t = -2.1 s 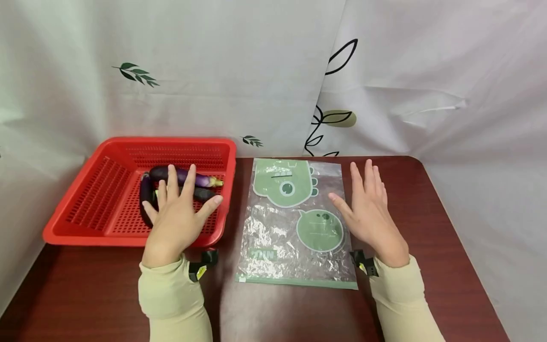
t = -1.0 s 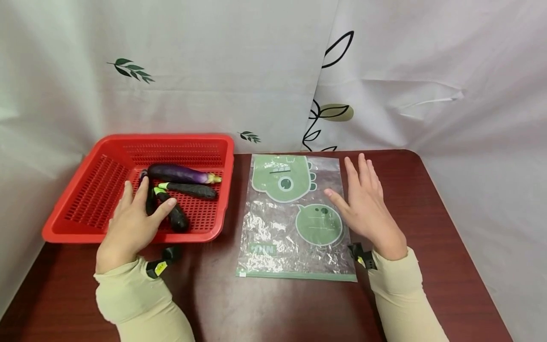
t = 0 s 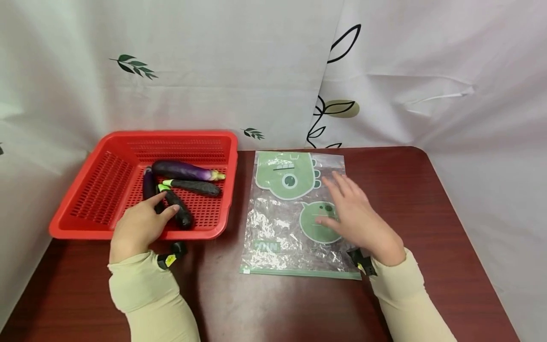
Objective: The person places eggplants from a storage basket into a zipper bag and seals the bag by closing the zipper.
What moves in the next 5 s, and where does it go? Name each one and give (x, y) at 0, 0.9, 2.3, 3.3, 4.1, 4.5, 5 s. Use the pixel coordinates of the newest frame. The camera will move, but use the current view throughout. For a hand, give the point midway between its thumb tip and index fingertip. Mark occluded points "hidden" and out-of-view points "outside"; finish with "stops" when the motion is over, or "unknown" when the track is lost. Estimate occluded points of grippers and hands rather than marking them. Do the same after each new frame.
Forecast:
dark eggplant with bright green stem: (178, 206) (179, 201) (174, 194) (163, 192) (151, 188) (157, 187) (184, 185)
left hand: (164, 200) (185, 211) (174, 206) (151, 196) (139, 195) (144, 194) (167, 199)
right hand: (318, 200) (312, 265) (319, 255) (315, 249) (312, 247) stops

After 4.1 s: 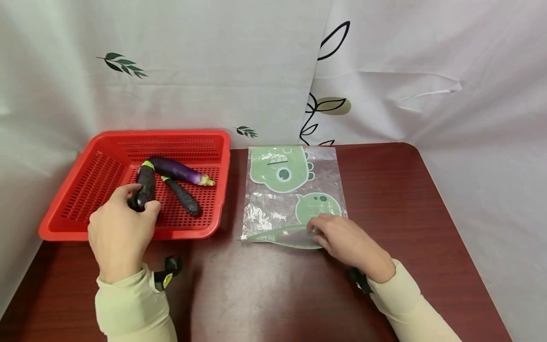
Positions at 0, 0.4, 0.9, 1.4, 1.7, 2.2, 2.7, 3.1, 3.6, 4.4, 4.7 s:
dark eggplant with bright green stem: (145, 187) (152, 185) (179, 181) (188, 179) (198, 180) (215, 193) (238, 208) (251, 221) (257, 232) (266, 238) (270, 241)
left hand: (133, 194) (138, 193) (162, 196) (172, 196) (181, 199) (196, 210) (221, 226) (230, 240) (239, 248) (247, 255) (252, 255)

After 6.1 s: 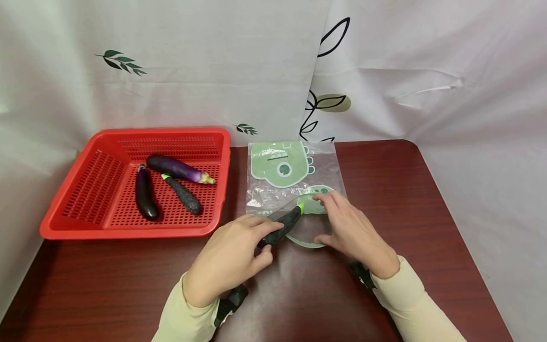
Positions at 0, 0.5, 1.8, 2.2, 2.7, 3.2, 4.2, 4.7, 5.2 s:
dark eggplant with bright green stem: (285, 224) (289, 222) (296, 217) (299, 218) (304, 216) (306, 214) (308, 208) (313, 206) (314, 206)
left hand: (270, 239) (275, 238) (287, 230) (292, 231) (296, 227) (299, 225) (302, 219) (308, 216) (311, 218)
right hand: (311, 221) (310, 220) (314, 207) stops

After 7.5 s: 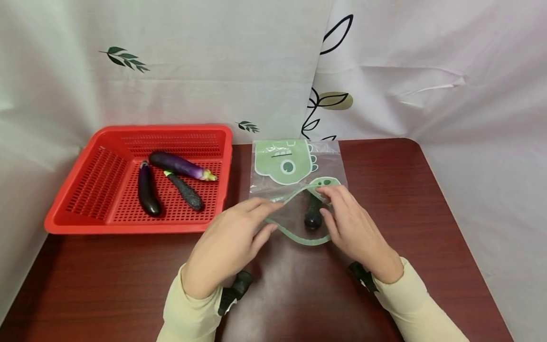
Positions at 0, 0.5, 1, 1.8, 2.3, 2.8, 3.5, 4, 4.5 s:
left hand: (276, 219) (256, 207) (236, 192) (205, 179) (188, 176) (180, 178) (161, 186) (152, 191) (149, 197)

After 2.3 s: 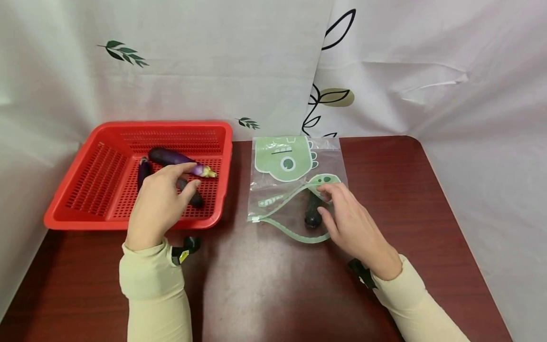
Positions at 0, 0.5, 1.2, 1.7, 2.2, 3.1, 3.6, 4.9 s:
left hand: (188, 173) (180, 174) (161, 183) (152, 187) (149, 193) (148, 199) (148, 197) (135, 184)

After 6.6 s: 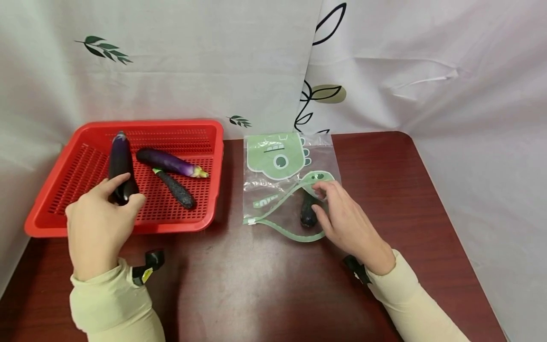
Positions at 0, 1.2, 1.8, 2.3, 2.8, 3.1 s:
glossy dark purple eggplant: (121, 168) (147, 164) (172, 163) (188, 168) (200, 168) (210, 171)
left hand: (121, 184) (144, 186) (167, 190) (180, 196) (190, 199) (197, 204)

